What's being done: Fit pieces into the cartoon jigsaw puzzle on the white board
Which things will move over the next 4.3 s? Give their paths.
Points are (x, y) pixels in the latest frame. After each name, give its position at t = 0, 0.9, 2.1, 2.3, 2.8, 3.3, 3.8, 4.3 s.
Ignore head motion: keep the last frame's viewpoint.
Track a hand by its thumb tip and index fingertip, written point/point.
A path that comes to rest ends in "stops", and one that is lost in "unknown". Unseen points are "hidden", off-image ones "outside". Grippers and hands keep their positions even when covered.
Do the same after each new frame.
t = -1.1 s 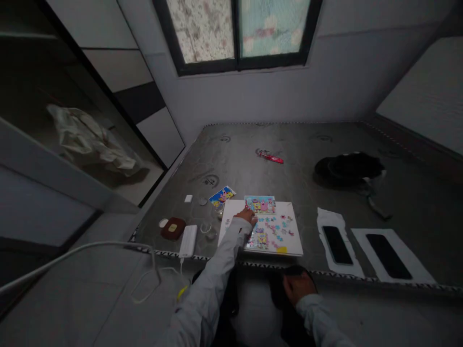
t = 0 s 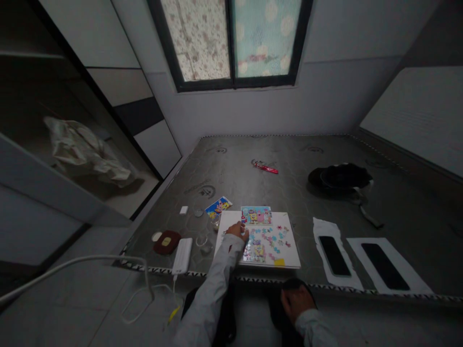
small jigsaw puzzle piece: (243, 223) (245, 259) (224, 275) stops
left hand: (246, 232)/(243, 227) (245, 261)/(246, 256) (226, 274)/(228, 267) (227, 275)/(228, 268) (227, 275)/(226, 269) (226, 275)/(225, 269) (224, 274)/(223, 270) (226, 275)/(229, 270)

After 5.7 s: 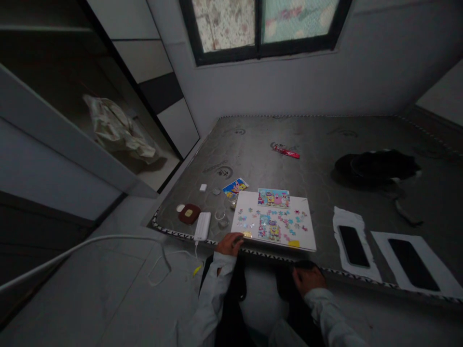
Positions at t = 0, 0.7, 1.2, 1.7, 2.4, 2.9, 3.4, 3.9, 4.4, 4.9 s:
small jigsaw puzzle piece: (240, 239) (241, 223) (236, 228) (238, 231) stops
left hand: (241, 240)/(242, 235) (243, 225)/(243, 221) (242, 230)/(238, 225) (242, 229)/(241, 227) (238, 230)/(243, 224) (238, 229)/(240, 224) (238, 230)/(239, 225) (240, 233)/(240, 226) stops

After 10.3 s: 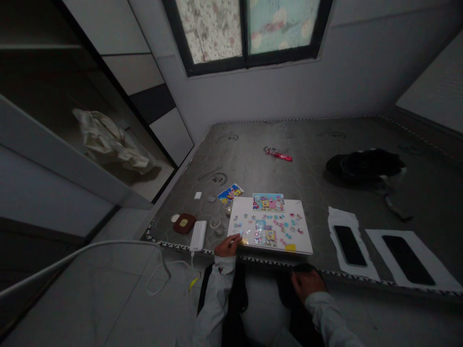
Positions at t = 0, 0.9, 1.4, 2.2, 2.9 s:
left hand: (237, 237)/(238, 235) (236, 235)/(237, 231) (237, 233)/(237, 229) (245, 227)/(244, 226) (244, 227)/(243, 227)

